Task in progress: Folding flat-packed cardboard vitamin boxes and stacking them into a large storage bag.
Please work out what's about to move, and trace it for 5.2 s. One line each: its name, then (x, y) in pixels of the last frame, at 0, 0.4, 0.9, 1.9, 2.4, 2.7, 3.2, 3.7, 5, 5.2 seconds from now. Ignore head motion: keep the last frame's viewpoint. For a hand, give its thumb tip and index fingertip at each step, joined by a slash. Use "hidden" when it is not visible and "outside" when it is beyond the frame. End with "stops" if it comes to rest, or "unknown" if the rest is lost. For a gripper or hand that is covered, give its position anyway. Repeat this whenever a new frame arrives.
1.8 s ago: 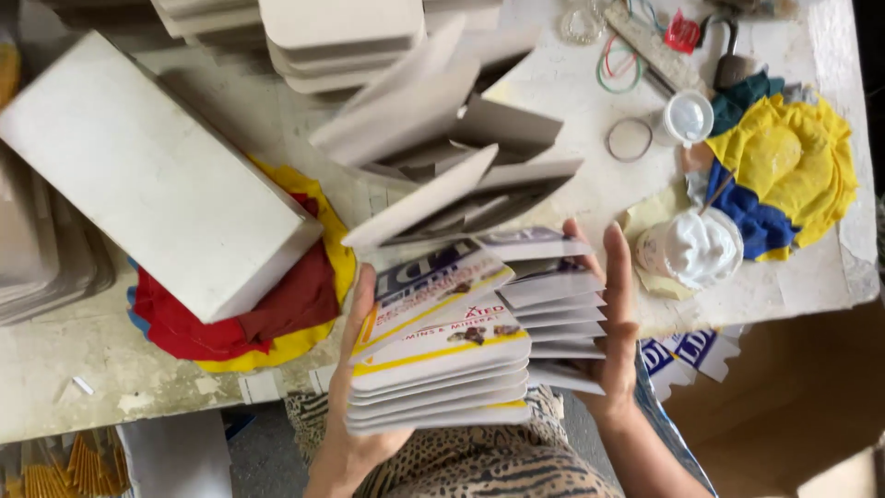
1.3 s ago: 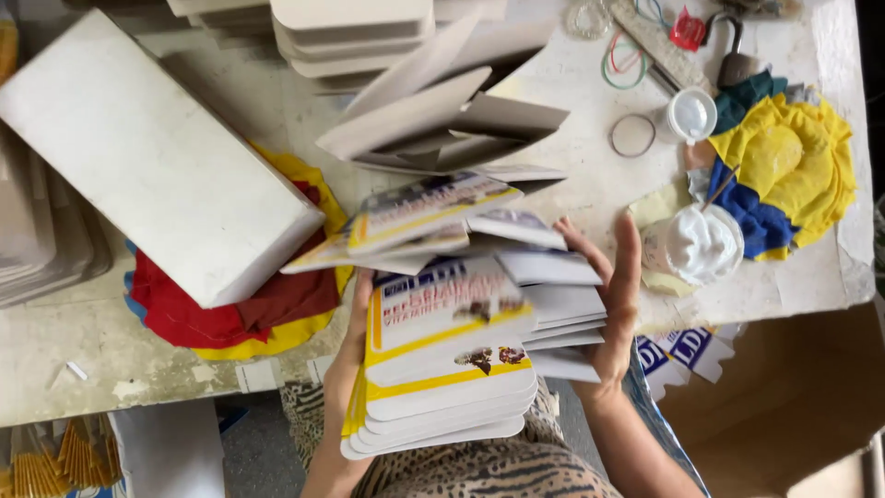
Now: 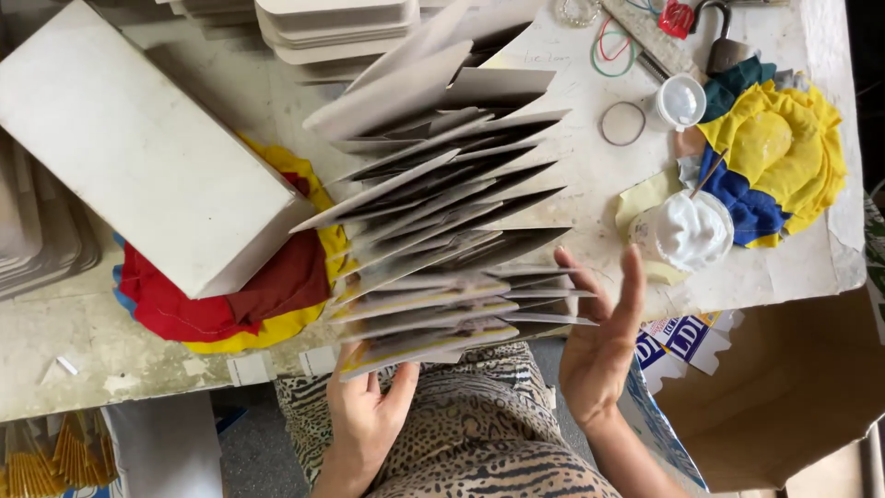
bundle of yellow vitamin boxes: (449, 242) (445, 223) (436, 257) (563, 327) outside outside outside outside outside outside
left hand: (414, 356)/(390, 317) (409, 356)/(376, 316) (468, 385)/(351, 333) (473, 355)/(445, 346) outside/(165, 488) outside outside outside outside outside
right hand: (636, 337)/(643, 242) (640, 359)/(661, 261) (607, 357)/(661, 255) (607, 298)/(683, 246) unknown

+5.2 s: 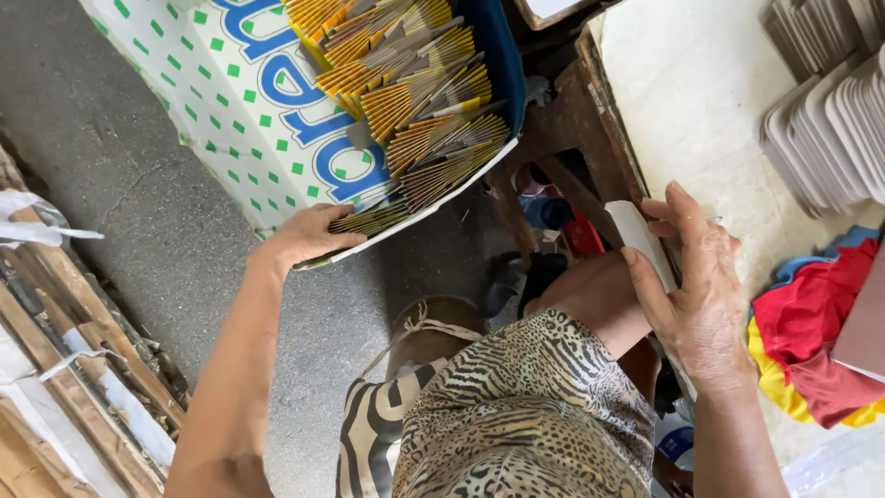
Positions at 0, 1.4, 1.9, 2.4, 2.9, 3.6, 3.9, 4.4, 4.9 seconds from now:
bundle of yellow vitamin boxes: (366, 221) (814, 156) (759, 153) (781, 145) (764, 143) (737, 136) (738, 143) (784, 139) (758, 124)
left hand: (361, 243)/(347, 207) (759, 167)/(783, 75) (719, 173)/(726, 87) (729, 159)/(718, 84) (718, 146)/(699, 45) (729, 131)/(712, 44) (728, 138)/(715, 45) (749, 147)/(740, 79) (706, 154)/(689, 93)
right hand: (630, 257)/(676, 185) (841, 246)/outside (780, 216)/outside (784, 187)/outside (700, 247)/(830, 265) (765, 205)/outside (785, 212)/outside (731, 184)/outside (742, 226)/outside

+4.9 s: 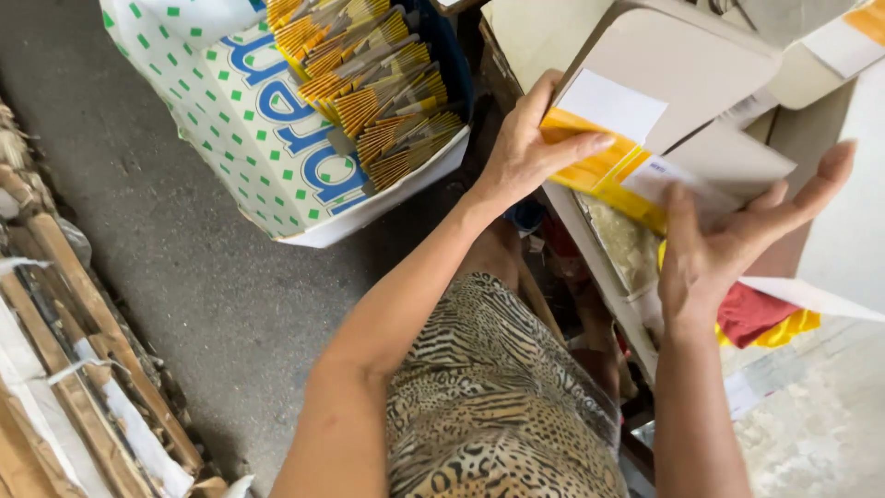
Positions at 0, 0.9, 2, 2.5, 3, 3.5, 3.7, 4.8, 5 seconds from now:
bundle of yellow vitamin boxes: (664, 131) (283, 122) (308, 40) (317, 47) (324, 8) (324, 8) (324, 8) hidden hidden
left hand: (601, 150)/(586, 104) (250, 109)/(239, 83) (336, 49)/(331, 35) (314, 60)/(290, 8) outside outside outside outside outside
right hand: (655, 215)/(814, 187) (285, 71)/outside outside (337, 33)/(333, 15) outside outside outside outside outside

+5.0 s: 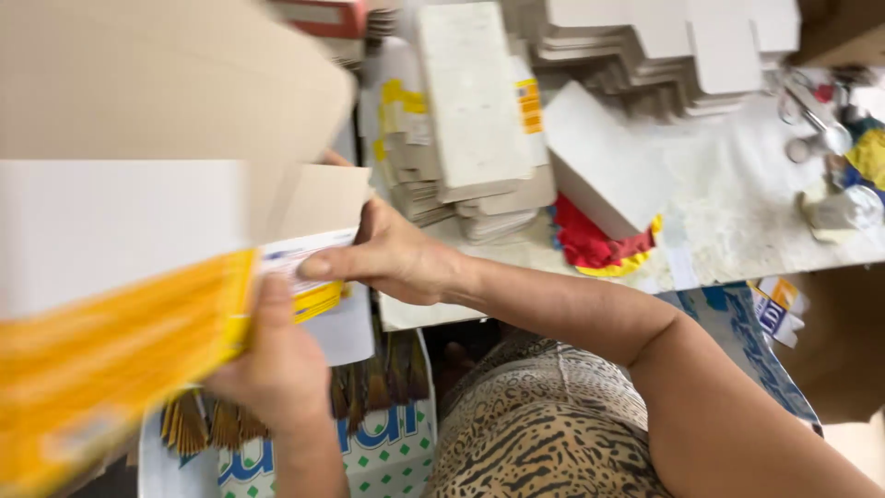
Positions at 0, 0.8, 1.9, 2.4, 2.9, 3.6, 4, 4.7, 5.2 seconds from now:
bundle of yellow vitamin boxes: (173, 235) (699, 227) (675, 202) (657, 214) (675, 233) (662, 225) (683, 216) (667, 222) (675, 216)
left hand: (276, 290)/(199, 274) (699, 236)/(708, 167) (683, 193)/(672, 134) (657, 216)/(646, 186) (690, 205)/(659, 159) (668, 228)/(662, 187) (710, 195)/(685, 123) (672, 217)/(644, 158) (682, 207)/(650, 153)
right hand: (325, 269)/(312, 161) (760, 230)/(788, 169) (740, 200)/(825, 134) (737, 209)/(829, 155) (738, 225)/(825, 166) (747, 208)/(827, 150) (733, 210)/(838, 130) (739, 214)/(832, 163) (748, 214)/(843, 168)

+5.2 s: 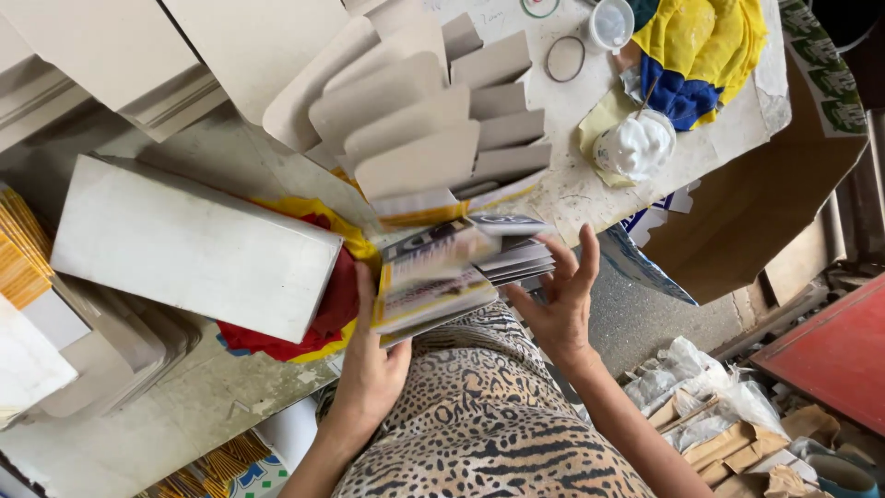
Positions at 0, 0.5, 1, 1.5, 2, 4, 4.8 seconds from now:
bundle of yellow vitamin boxes: (454, 263) (448, 270) (443, 243) (453, 245) (428, 227) outside outside
left hand: (416, 326)/(358, 264) (415, 334)/(354, 266) (404, 334)/(350, 262) (439, 334)/(384, 250) (441, 295)/(315, 243) outside outside
right hand: (504, 288)/(583, 231) (504, 296)/(586, 243) (505, 308)/(598, 255) (540, 300)/(624, 231) (482, 325)/(571, 243) outside outside

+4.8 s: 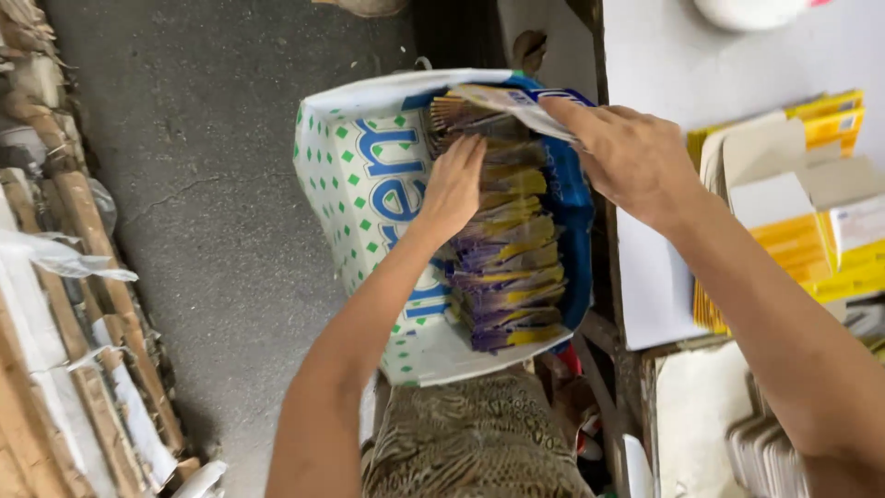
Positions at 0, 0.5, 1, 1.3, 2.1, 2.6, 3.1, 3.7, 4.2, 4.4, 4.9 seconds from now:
bundle of yellow vitamin boxes: (519, 111) (453, 114) (454, 129) (490, 137) (577, 126) (577, 126) (577, 126) hidden hidden hidden hidden
bundle of yellow vitamin boxes: (788, 221) (788, 221) (788, 221) (788, 221) (824, 263) (847, 235) outside outside outside outside outside
left hand: (472, 173)/(481, 140) (508, 163)/(490, 140) (500, 187)/(483, 164) (500, 178)/(487, 159) (866, 227)/(862, 168) outside outside outside outside outside outside
right hand: (577, 144)/(557, 101) (494, 124)/(464, 97) (484, 155)/(464, 129) (505, 172)/(495, 128) outside outside outside outside outside outside outside

